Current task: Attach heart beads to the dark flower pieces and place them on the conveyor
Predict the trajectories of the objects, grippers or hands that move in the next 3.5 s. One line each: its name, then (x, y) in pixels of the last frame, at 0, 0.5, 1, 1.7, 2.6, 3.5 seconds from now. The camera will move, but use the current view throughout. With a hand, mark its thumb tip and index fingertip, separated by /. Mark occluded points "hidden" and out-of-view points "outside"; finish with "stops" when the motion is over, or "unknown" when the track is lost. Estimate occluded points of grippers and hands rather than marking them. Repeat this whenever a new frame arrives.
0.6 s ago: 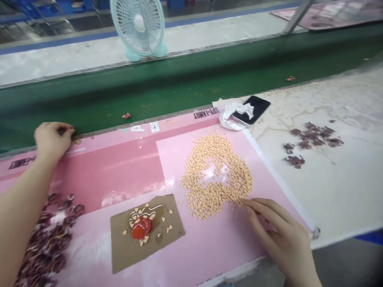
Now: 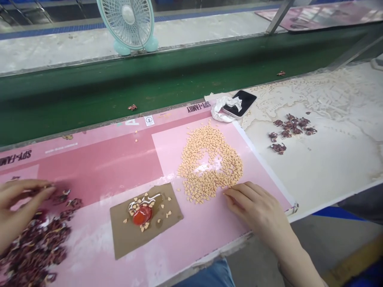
dark flower piece: (26, 137) outside stops
beige heart bead: hidden (145, 266) (137, 259) (134, 249) (142, 225) (141, 227)
right hand: (229, 192)/(226, 196) (156, 249)/(151, 265) (143, 252)/(134, 267) (142, 236)/(135, 249) (148, 222)/(138, 233) (148, 222)/(139, 235)

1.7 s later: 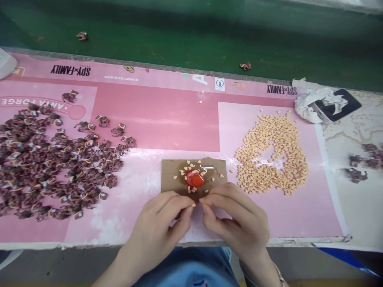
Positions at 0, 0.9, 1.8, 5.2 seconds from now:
dark flower piece: hidden hidden (165, 192) (120, 49)
beige heart bead: (194, 205) (204, 187) (203, 188) hidden
left hand: (185, 202)/(193, 212) (179, 200)/(189, 202) (166, 199)/(172, 186) (152, 156)/(162, 138)
right hand: (204, 197)/(201, 206) (209, 186)/(201, 193) (210, 186)/(205, 195) (284, 188)/(276, 190)

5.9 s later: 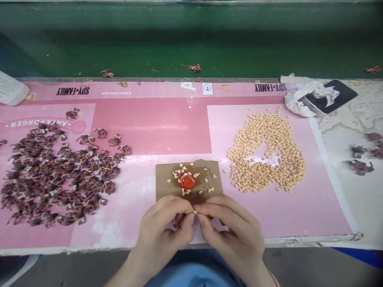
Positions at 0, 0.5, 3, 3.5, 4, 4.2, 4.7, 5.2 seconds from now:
dark flower piece: (107, 73) (107, 73) (107, 73) (173, 72) (175, 163) (177, 211) (171, 231) hidden
dark flower piece: (178, 218) hidden hidden hidden (183, 72) stops
beige heart bead: (195, 212) (193, 183) hidden hidden hidden hidden hidden hidden
beige heart bead: hidden hidden hidden hidden hidden (212, 216) (186, 221) (177, 218)
left hand: (184, 209)/(191, 220) (154, 201)/(165, 193) (170, 66)/(169, 68) (182, 77)/(179, 76) unknown
right hand: (202, 208)/(195, 215) (200, 183)/(196, 188) unknown

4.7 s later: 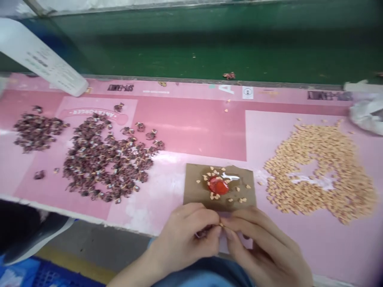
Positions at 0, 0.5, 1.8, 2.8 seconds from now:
dark flower piece: (205, 231) hidden (199, 222) (204, 221)
beige heart bead: (221, 225) (212, 220) (210, 214) hidden
left hand: (218, 220)/(218, 235) (208, 216)/(210, 228) (193, 217)/(197, 224) (198, 221)/(207, 223)
right hand: (230, 222)/(223, 229) (217, 217)/(213, 224) (221, 209)/(211, 220) (236, 231)/(218, 225)

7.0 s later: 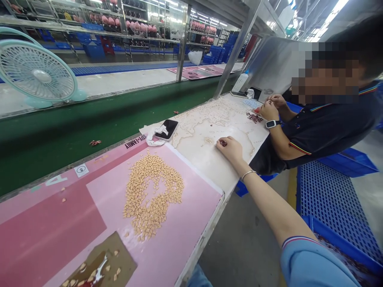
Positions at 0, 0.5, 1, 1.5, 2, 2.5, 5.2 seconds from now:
bunch of dark flower pieces: (223, 143) (222, 143) (160, 161) outside outside outside hidden
right hand: (216, 141)/(219, 138) (216, 139)/(220, 136) (150, 156)/(156, 157) outside outside (18, 279)/outside (165, 221)/(165, 222)

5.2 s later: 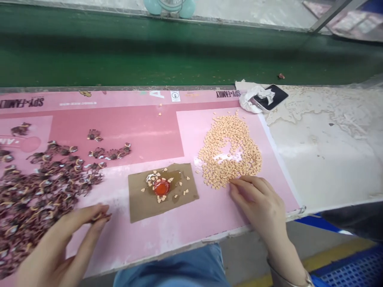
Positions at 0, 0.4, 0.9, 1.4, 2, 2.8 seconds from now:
dark flower piece: hidden (140, 228) (150, 237) (147, 226) (145, 221) (137, 235)
beige heart bead: hidden (224, 191) (157, 248) (153, 235) (169, 190) (160, 231)
right hand: (236, 184)/(233, 183) (224, 197)/(228, 199) (166, 242)/(162, 274) (158, 228)/(159, 245) (175, 190)/(173, 205) (163, 224)/(186, 255)

